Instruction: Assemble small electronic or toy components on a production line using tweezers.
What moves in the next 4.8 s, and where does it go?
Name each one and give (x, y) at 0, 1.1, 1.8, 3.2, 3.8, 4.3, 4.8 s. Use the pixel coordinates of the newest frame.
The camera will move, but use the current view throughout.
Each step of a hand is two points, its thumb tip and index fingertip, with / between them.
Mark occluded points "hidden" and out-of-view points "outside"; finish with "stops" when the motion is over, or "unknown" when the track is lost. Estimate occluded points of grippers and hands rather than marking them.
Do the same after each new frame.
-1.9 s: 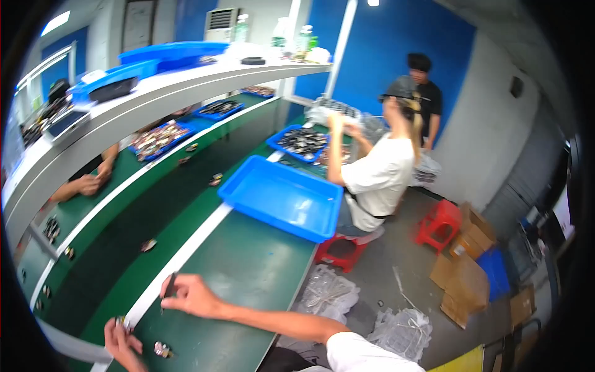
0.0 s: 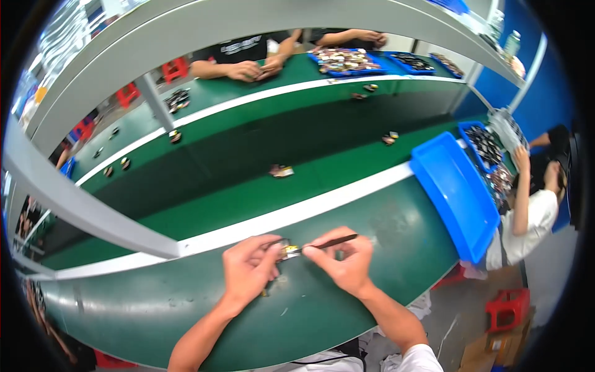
black tweezers: (330, 243) (317, 241) (320, 239) (325, 253) (325, 249) (318, 257) (316, 262)
right hand: (308, 249)/(315, 245) (300, 249)/(307, 241) (304, 249)/(311, 240) (304, 256)/(313, 254) (305, 255)/(315, 250) (303, 261)/(309, 256) (301, 263)/(306, 261)

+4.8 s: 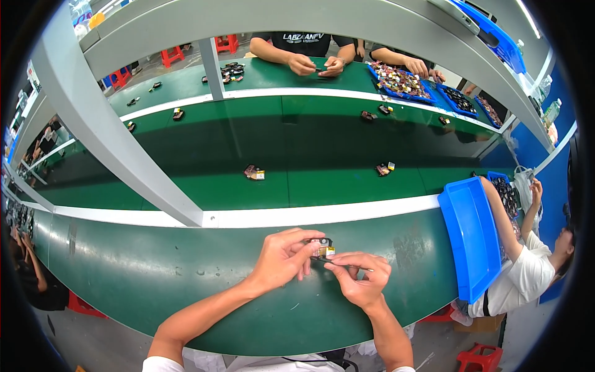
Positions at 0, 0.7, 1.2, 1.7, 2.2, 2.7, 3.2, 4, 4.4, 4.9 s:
black tweezers: (346, 265) (342, 271) (348, 259) (355, 241) (352, 235) (373, 233) (350, 263) (346, 256) (347, 254) (351, 261)
small black electronic module with battery: (322, 249) (322, 249) (321, 231) (285, 173) stops
small black electronic module with battery: (254, 172) (254, 172) (254, 172) (241, 175) (234, 176) (329, 267) (312, 256) (315, 254) (315, 256) (319, 259)
left hand: (317, 246)/(323, 237) (319, 250)/(324, 237) (314, 229)/(314, 222) (232, 153)/(223, 149) (225, 166)/(223, 162) (304, 251)/(307, 246) (302, 253)/(303, 244) (306, 256)/(306, 245) (306, 256)/(308, 244) (309, 255)/(315, 247)
right hand: (331, 263)/(338, 262) (332, 264)/(331, 266) (338, 254)/(344, 254) (342, 239)/(351, 236) (339, 236)/(348, 231) (355, 235)/(364, 231) (333, 265)/(343, 261) (328, 261)/(337, 255) (330, 260)/(337, 255) (331, 263)/(339, 261)

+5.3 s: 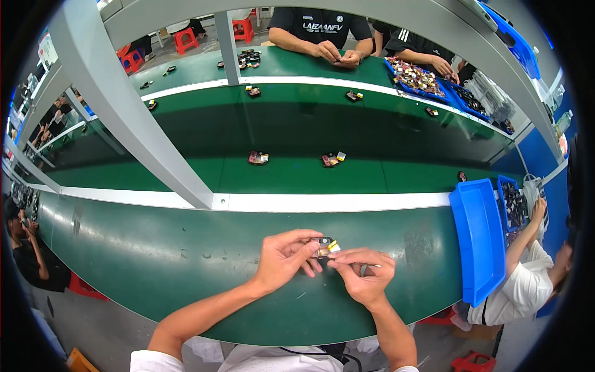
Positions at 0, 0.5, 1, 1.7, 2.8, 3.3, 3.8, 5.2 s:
black tweezers: (353, 262) (352, 262) (350, 259) (345, 269) (355, 227) (349, 230) (347, 233) (364, 239)
small black electronic module with battery: (326, 248) (326, 250) (323, 245) (323, 250) (246, 149) (228, 152) stops
small black electronic module with battery: (332, 159) (332, 159) (332, 159) (332, 159) (332, 159) (332, 159) (325, 170) (356, 237)
left hand: (314, 244)/(321, 235) (316, 244)/(322, 238) (312, 239)/(318, 232) (316, 243)/(321, 237) (239, 143)/(234, 140) (270, 146)/(263, 149) (265, 153)/(254, 149) (328, 227)/(328, 221)
right hand: (333, 259)/(341, 259) (332, 260)/(339, 260) (333, 259)/(343, 255) (332, 262)/(333, 263) (344, 227)/(350, 223) (338, 230)/(346, 225) (336, 232)/(345, 228) (347, 239)/(356, 236)

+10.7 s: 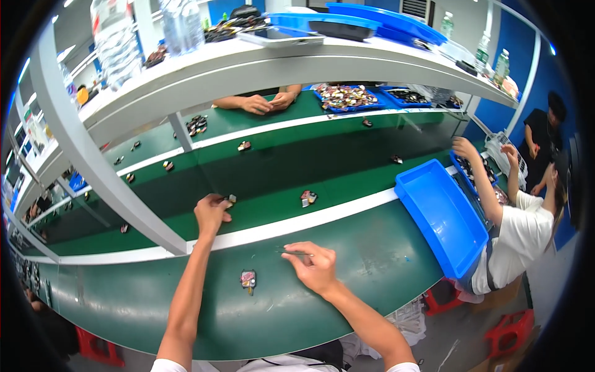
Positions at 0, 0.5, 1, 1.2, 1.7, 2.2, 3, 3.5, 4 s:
black tweezers: (297, 253) (293, 255) (288, 251) (289, 253) (306, 249) (313, 246) (316, 242) (318, 241) (321, 244)
small black electronic module with battery: (226, 201) (207, 203) stops
small black electronic module with battery: (308, 198) (308, 198) (310, 209) (297, 222) (272, 233) (275, 236) stops
left hand: (225, 202)/(223, 199) (295, 190)/(294, 188) (282, 198)/(280, 196) (267, 212)/(263, 210) (272, 232)/(272, 229) (282, 240)/(283, 239) (285, 239)/(285, 237) (286, 239)/(288, 237) (288, 238)/(291, 239)
right hand: (287, 254)/(291, 250) (285, 253)/(289, 250) (280, 252)/(285, 249) (281, 252)/(286, 248) (292, 254)/(297, 249) (299, 249)/(305, 245) (303, 245)/(309, 240) (303, 245)/(309, 242) (305, 246)/(312, 243)

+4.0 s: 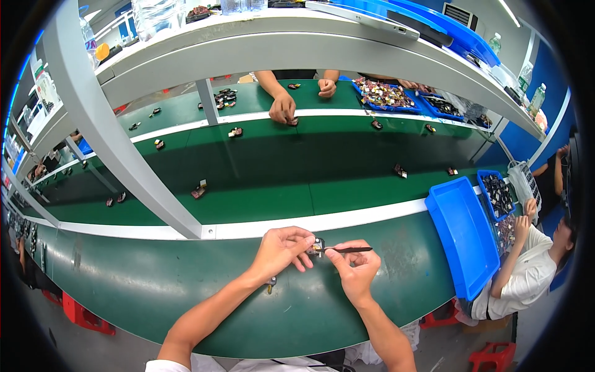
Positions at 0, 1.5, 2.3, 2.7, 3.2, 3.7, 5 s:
black tweezers: (347, 249) (335, 256) (331, 264) (330, 263) (299, 254) (290, 228) hidden
small black electronic module with battery: (315, 246) (311, 243) (310, 249) (312, 248) (295, 243) (233, 176) (233, 183)
left hand: (312, 238)/(313, 238) (305, 236)/(308, 232) (309, 245)/(307, 239) (307, 245)/(308, 239) (296, 239)/(296, 236) (233, 172)/(231, 171) (232, 181)/(234, 177)
right hand: (329, 249)/(337, 247) (321, 254)/(328, 249) (318, 259)/(322, 259) (319, 258)/(323, 258) (309, 255)/(311, 253) (308, 243)/(316, 240) (304, 262)/(317, 236)

